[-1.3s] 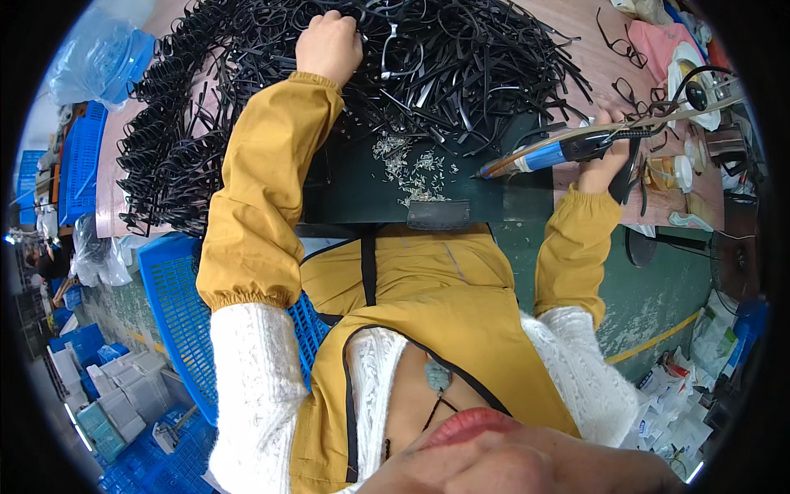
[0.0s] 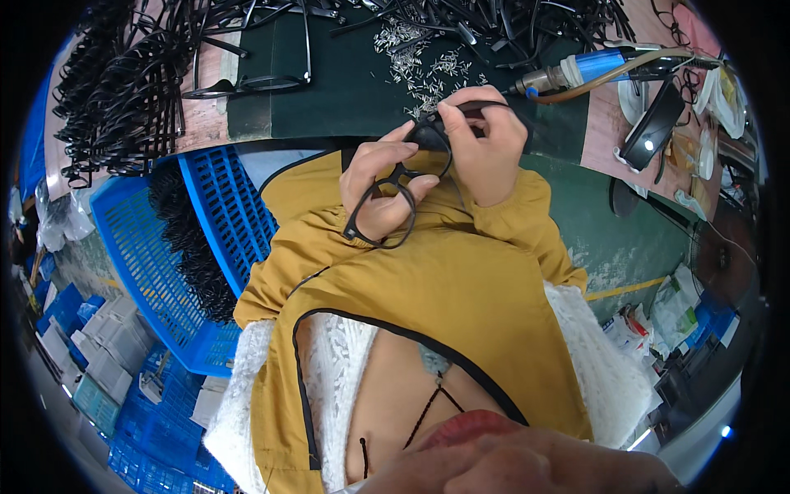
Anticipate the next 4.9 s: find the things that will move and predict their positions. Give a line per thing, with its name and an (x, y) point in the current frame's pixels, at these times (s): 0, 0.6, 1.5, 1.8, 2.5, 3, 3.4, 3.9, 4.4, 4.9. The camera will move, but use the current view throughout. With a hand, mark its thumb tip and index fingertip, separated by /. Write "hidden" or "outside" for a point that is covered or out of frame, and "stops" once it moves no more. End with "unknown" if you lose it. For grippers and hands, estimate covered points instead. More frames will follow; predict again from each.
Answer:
blue and black electric screwdriver: (595, 67) (595, 67) (595, 67) (595, 67) (595, 67) (578, 63) (596, 128) (583, 98) (583, 79) (562, 75)
black eyeglass frame: (397, 180) (336, 137) (425, 193) (425, 194) (430, 171) (423, 173) (441, 205) (439, 202) (411, 177) (413, 202)
black temple arm: (484, 105) (442, 186) (406, 244) (403, 250) (449, 294) (375, 276) (338, 223) (338, 216) (461, 269) (452, 298)
black temple arm: hidden hidden (512, 125) (494, 108) (432, 102) (364, 65) (402, 97) (420, 104) (516, 177) (505, 183)
left hand: (432, 182)/(405, 150) (347, 114)/(361, 91) (437, 162)/(466, 168) (437, 165)/(468, 166) (446, 125)/(447, 96) (424, 137)/(450, 132) (455, 157)/(469, 161) (452, 157)/(472, 164) (441, 160)/(454, 141) (434, 181)/(445, 171)
right hand: (444, 105)/(451, 101) outside (492, 122)/(494, 115) (461, 121)/(463, 114) (640, 107)/(635, 78) (625, 44)/(598, 15) (591, 117)/(580, 95) (594, 74)/(572, 71) (604, 43)/(584, 29) (558, 37)/(546, 26)

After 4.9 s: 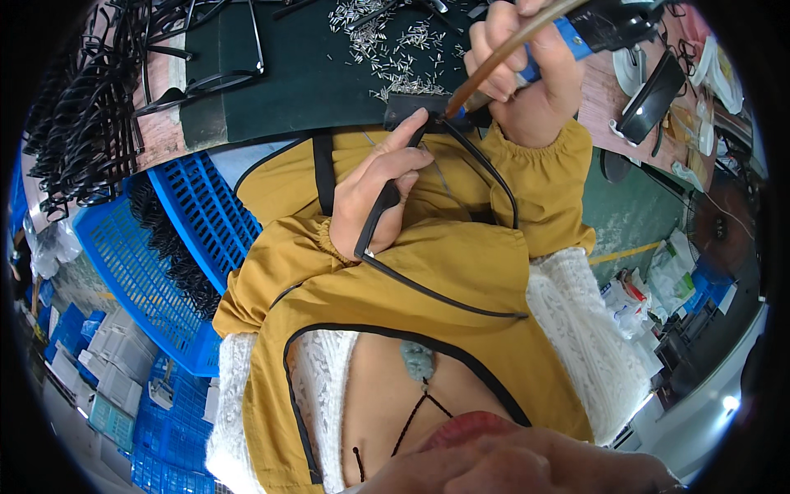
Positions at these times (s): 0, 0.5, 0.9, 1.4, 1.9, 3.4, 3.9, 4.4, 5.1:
blue and black electric screwdriver: (558, 43) (541, 37) (605, 42) (610, 54) stops
black eyeglass frame: (388, 195) (380, 175) hidden hidden hidden hidden hidden hidden hidden
black temple arm: (438, 298) (433, 279) hidden hidden hidden hidden hidden hidden hidden
black eyeglass frame: hidden hidden hidden hidden hidden (367, 170) (307, 136) (306, 125) (408, 182)
black temple arm: hidden hidden hidden hidden hidden (499, 73) (431, 130) (432, 190) (450, 232)
black temple arm: hidden hidden hidden hidden hidden hidden hidden outside (479, 76)
left hand: (411, 170)/(422, 159) (408, 161)/(411, 149) (156, 188)/(117, 187) (171, 97)/(148, 61) (199, 33)/(196, 47) (413, 178)/(369, 129) (320, 125)/(306, 87) (271, 98)/(325, 88) (415, 149)/(448, 145)
right hand: outside (539, 20)/(518, 15) (601, 17)/(589, 13) outside (619, 4)/outside (447, 82)/(448, 72) (426, 95)/(400, 45) outside (438, 98)/(442, 89)

